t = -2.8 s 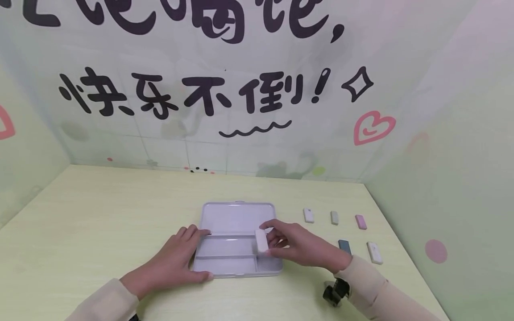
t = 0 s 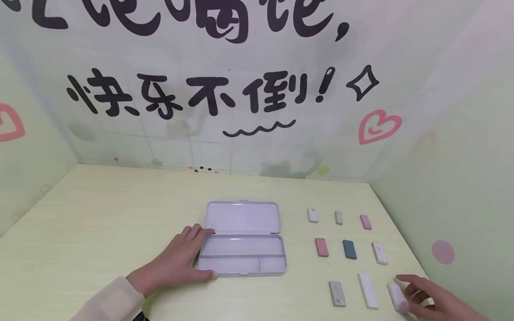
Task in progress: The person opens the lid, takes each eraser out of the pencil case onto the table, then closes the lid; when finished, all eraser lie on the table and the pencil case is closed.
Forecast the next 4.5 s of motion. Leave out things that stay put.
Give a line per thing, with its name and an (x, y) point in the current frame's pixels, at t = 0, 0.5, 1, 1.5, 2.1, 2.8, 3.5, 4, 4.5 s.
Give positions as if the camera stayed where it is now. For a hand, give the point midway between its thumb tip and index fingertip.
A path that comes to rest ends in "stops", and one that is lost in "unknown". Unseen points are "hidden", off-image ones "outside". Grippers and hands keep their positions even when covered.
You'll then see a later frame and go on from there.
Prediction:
lavender pencil case: (243, 246) (243, 246) (243, 246) (243, 245) (243, 244) (243, 248) (242, 254) stops
left hand: (216, 255) (215, 255) (215, 254) (215, 254) (212, 252) (210, 255) (205, 257) (207, 250) (212, 254)
right hand: (401, 293) (342, 234) (287, 204) (271, 204) (274, 201) (274, 212) (270, 251) (266, 268) (262, 264)

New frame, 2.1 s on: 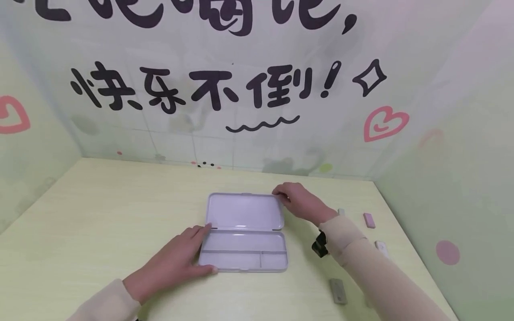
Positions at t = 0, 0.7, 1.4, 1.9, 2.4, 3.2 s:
lavender pencil case: (245, 241) (245, 244) (243, 250) (244, 251) (241, 252) hidden
right hand: (277, 199) (277, 209) (272, 248) (268, 265) (263, 261) unknown

